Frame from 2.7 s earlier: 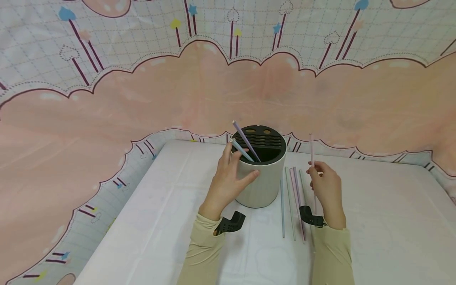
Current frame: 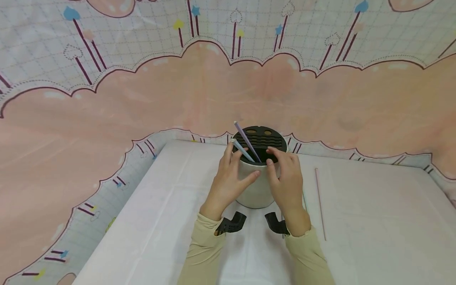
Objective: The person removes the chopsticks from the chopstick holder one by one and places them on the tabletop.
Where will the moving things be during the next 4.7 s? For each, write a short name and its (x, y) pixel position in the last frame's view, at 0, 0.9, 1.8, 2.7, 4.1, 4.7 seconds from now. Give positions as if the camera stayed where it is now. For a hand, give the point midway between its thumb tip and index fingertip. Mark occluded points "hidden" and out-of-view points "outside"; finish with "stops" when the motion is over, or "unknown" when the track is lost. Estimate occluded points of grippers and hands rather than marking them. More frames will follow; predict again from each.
blue chopstick: (246, 154) (257, 153) (323, 153) (319, 159) (313, 172) (308, 187)
right hand: (264, 154) (253, 161) (309, 148) (312, 151) (306, 161) (302, 175)

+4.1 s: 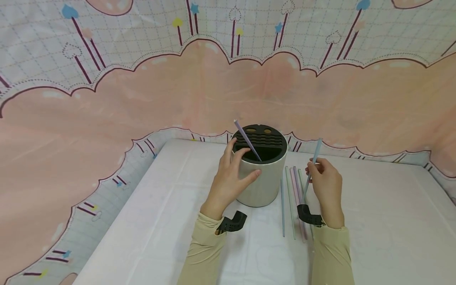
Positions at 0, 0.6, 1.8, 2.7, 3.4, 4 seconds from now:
blue chopstick: (311, 172) (307, 187) (309, 203) stops
right hand: (305, 161) (301, 175) (300, 156) (248, 159) (241, 164) (242, 160)

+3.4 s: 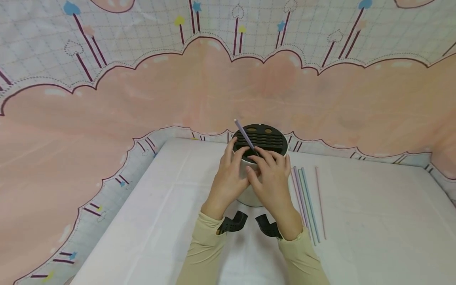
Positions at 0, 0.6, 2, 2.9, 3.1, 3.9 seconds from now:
purple chopstick: (250, 143) (250, 148) (319, 158) (313, 189) (315, 193) (317, 203)
right hand: (243, 162) (244, 159) (318, 149) (305, 178) stops

